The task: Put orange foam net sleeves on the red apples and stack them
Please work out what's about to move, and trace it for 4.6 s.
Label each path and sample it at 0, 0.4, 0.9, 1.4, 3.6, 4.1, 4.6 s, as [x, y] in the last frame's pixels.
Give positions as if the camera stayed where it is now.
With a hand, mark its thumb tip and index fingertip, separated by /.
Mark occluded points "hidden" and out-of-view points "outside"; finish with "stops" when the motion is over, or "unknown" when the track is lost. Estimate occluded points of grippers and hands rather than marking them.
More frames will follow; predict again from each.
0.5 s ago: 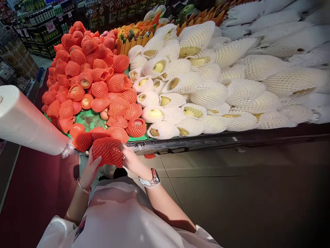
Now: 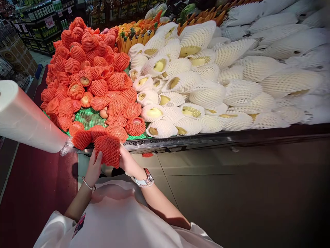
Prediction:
orange foam net sleeve: [108, 150] [103, 150] [108, 156] [105, 157] [91, 124] [95, 120] [95, 120]
left hand: [102, 151]/[102, 146] [95, 151]/[91, 142] [108, 172]/[96, 148] [104, 174]/[94, 151] unknown

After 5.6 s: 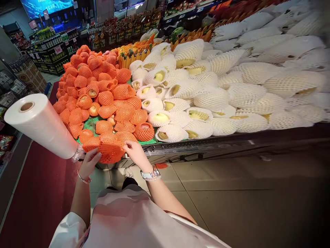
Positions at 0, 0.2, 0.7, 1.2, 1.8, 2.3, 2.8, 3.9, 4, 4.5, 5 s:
orange foam net sleeve: [110, 152] [113, 157] [117, 161] [126, 147] [132, 131] [136, 121] [130, 119] [130, 121] [132, 121] [121, 144] [118, 151]
yellowish apple: [112, 121] [112, 121] [112, 121] [112, 121] hidden hidden hidden [86, 123] [86, 126] [92, 133] [104, 141]
left hand: [100, 153]/[101, 153] [113, 161]/[114, 158] [115, 161]/[118, 159] [129, 171]/[129, 157] [115, 120]/[113, 121] [113, 122]/[112, 119] [113, 125]/[109, 122] [81, 122]/[86, 121] [81, 127]/[87, 124] [88, 132]/[91, 127] [103, 142]/[97, 135]
right hand: [121, 146]/[121, 150] [119, 152]/[129, 164] [113, 158]/[108, 156] [121, 142]/[115, 131] unknown

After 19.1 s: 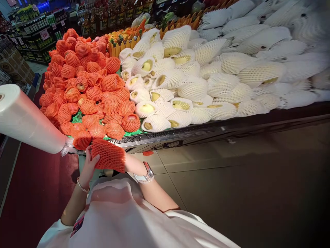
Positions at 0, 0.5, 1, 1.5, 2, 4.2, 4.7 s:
orange foam net sleeve: [109, 155] [98, 152] [95, 152] [96, 151] [87, 144] hidden hidden
left hand: [99, 154]/[95, 146] [84, 149]/[86, 143] [87, 154]/[83, 145] [96, 157]/[89, 147] unknown
right hand: [111, 159]/[106, 155] [110, 153]/[107, 155] [102, 154]/[98, 150] [96, 165]/[94, 139] [90, 151]/[85, 135] [77, 132]/[76, 123] [82, 131]/[80, 123]

